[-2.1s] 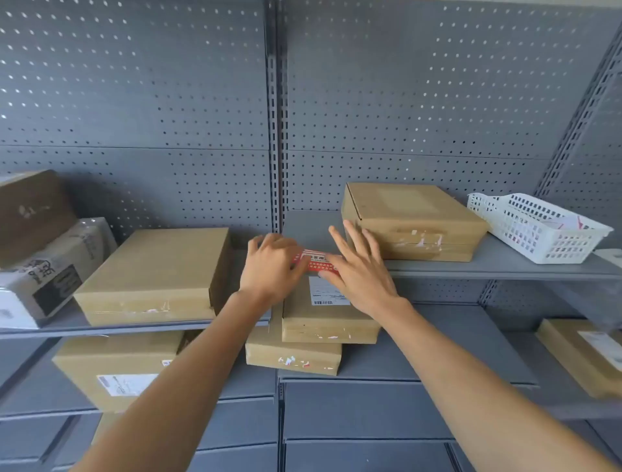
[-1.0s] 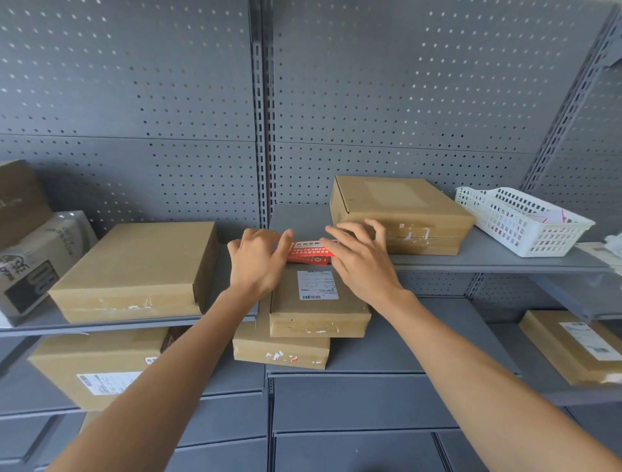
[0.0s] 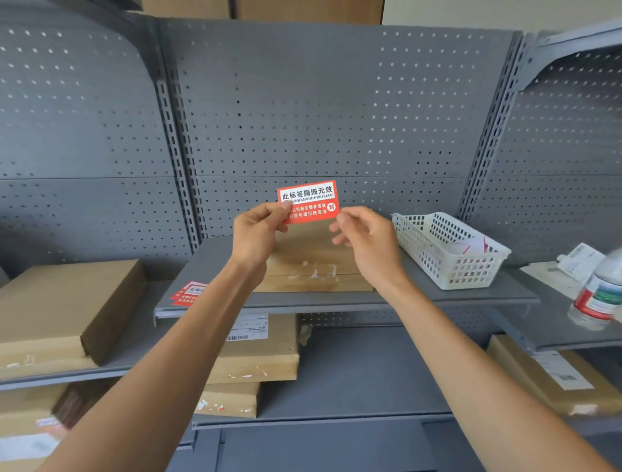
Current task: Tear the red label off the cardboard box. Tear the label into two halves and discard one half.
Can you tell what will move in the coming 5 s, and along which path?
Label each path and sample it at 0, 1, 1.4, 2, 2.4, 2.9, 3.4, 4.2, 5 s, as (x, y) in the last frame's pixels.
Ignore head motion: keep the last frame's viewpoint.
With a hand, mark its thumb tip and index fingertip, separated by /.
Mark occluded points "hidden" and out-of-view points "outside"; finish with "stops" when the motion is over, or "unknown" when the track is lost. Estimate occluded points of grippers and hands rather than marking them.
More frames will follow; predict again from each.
red and white label: (309, 202) (323, 171) (334, 171) (341, 193) (343, 195) (344, 198) (342, 197) (336, 195) (304, 161)
left hand: (288, 204)/(290, 217) (327, 180)/(328, 173) (328, 176)/(333, 173) (343, 178)/(352, 187) (339, 181)/(348, 183) (339, 180)/(349, 184) (337, 178)/(347, 183) (332, 177)/(334, 187) (276, 168)/(286, 172)
right hand: (344, 216)/(335, 217) (343, 180)/(330, 183) (344, 178)/(331, 178) (355, 176)/(347, 186) (353, 181)/(349, 190) (354, 183)/(348, 187) (354, 180)/(346, 186) (346, 186)/(340, 189) (382, 178)/(374, 178)

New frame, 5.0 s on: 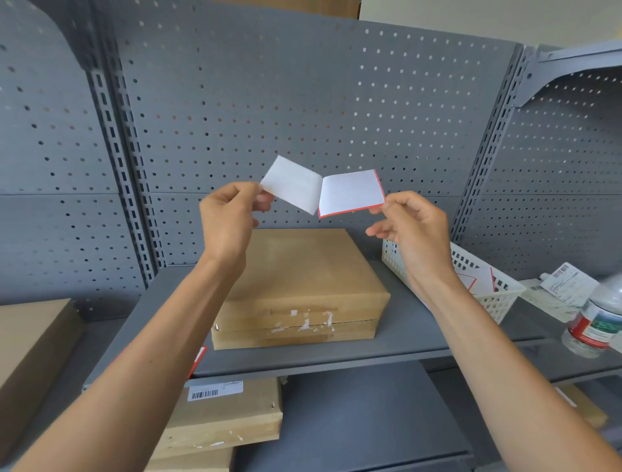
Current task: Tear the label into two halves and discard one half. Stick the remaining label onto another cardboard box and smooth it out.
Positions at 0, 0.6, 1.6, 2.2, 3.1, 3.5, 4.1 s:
red and white label: (292, 184) (276, 203) (290, 225) (286, 228) (350, 218) (375, 227) (373, 229)
red-edged white backing paper: (351, 193) (360, 203) (421, 176) (475, 145) (471, 253) (473, 282) hidden
left hand: (255, 191)/(268, 197) (238, 200)/(247, 209) (260, 207)/(264, 219) (264, 206)/(267, 214) (326, 201)/(330, 210) (351, 207)/(354, 214) (353, 217)/(351, 227)
right hand: (388, 207)/(380, 208) (399, 217)/(392, 218) (450, 183)/(443, 184) (500, 154)/(493, 153) (485, 250)/(477, 257) (494, 272)/(495, 278) (412, 230)/(410, 239)

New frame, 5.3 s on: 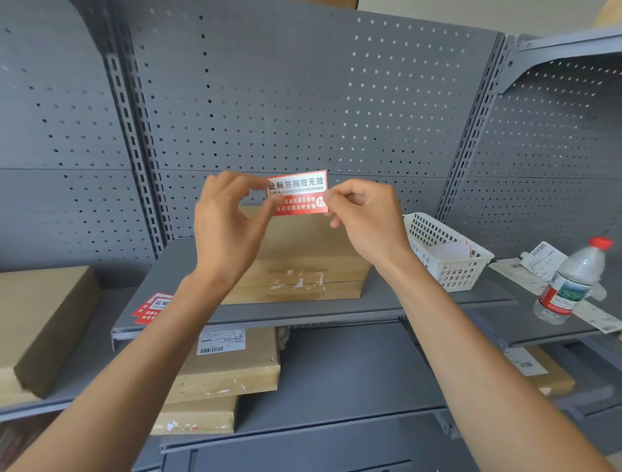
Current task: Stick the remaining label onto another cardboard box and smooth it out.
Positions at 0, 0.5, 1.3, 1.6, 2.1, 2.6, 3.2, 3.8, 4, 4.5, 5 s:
red and white label: (298, 194) (294, 217) (293, 286) (294, 284) (294, 282) (291, 283) (292, 281) (300, 259) (304, 258) (305, 253) (306, 249)
brown cardboard box: (294, 258) (294, 258) (294, 258) (294, 258) (294, 258) (294, 258) (293, 251) (302, 246) stops
left hand: (277, 194)/(266, 186) (262, 213)/(265, 227) (264, 280)/(264, 288) (265, 278)/(267, 287) (267, 274)/(266, 285) (265, 276)/(250, 285) (274, 261)/(237, 238) (278, 235)/(250, 221) (278, 232)/(255, 220) (298, 235)/(253, 214) (278, 232)/(251, 203)
right hand: (331, 197)/(325, 206) (329, 222)/(322, 227) (319, 290)/(316, 298) (319, 286)/(317, 297) (317, 281)/(317, 291) (317, 279)/(320, 293) (308, 263)/(347, 240) (321, 233)/(351, 222) (332, 233)/(353, 221) (310, 233)/(357, 213) (339, 226)/(359, 206)

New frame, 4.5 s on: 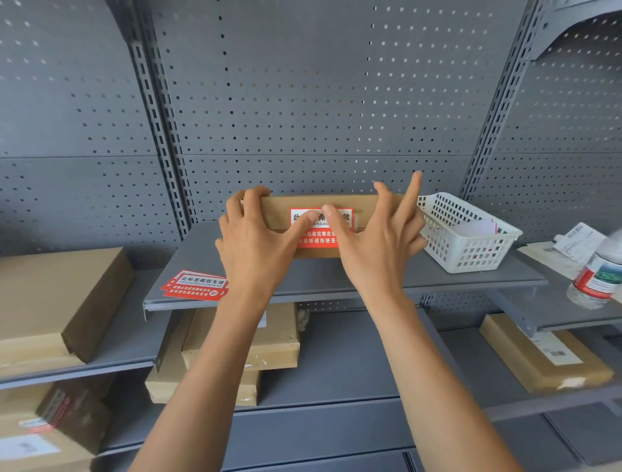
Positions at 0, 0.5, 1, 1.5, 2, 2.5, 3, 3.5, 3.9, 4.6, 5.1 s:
red and white label: (322, 228) (324, 224) (321, 219) (318, 222) (318, 220) (316, 221) (316, 229) (323, 241) (322, 242) stops
brown cardboard box: (322, 224) (324, 222) (322, 220) (321, 222) (321, 222) (319, 221) (318, 228) (324, 232) (324, 232) (322, 235) (320, 236)
left hand: (315, 208)/(271, 190) (295, 207)/(269, 179) (311, 220)/(268, 168) (298, 223)/(264, 169) (323, 236)/(265, 169) (297, 236)/(262, 173) (287, 202)/(267, 186) (297, 244)/(269, 193) (315, 262)/(274, 189) (308, 234)/(269, 186) (291, 233)/(265, 186)
right hand: (327, 207)/(375, 188) (356, 200)/(376, 180) (324, 222)/(377, 172) (338, 223)/(373, 174) (317, 232)/(373, 172) (339, 231)/(360, 180) (343, 209)/(357, 193) (347, 245)/(359, 201) (323, 260)/(358, 201) (323, 235)/(356, 196) (357, 234)/(362, 199)

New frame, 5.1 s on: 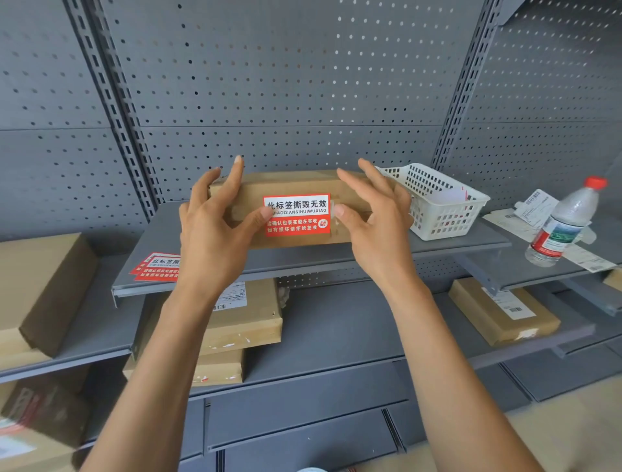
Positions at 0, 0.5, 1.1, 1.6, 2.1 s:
red and white label: (296, 215) (293, 219) (292, 221) (295, 236) (295, 236)
left hand: (268, 205)/(237, 157) (274, 192)/(242, 165) (249, 199)/(240, 169) (251, 218)/(249, 195) (251, 219)/(241, 196)
right hand: (336, 205)/(340, 168) (307, 190)/(329, 181) (332, 197)/(331, 181) (339, 221)/(330, 200) (346, 225)/(341, 198)

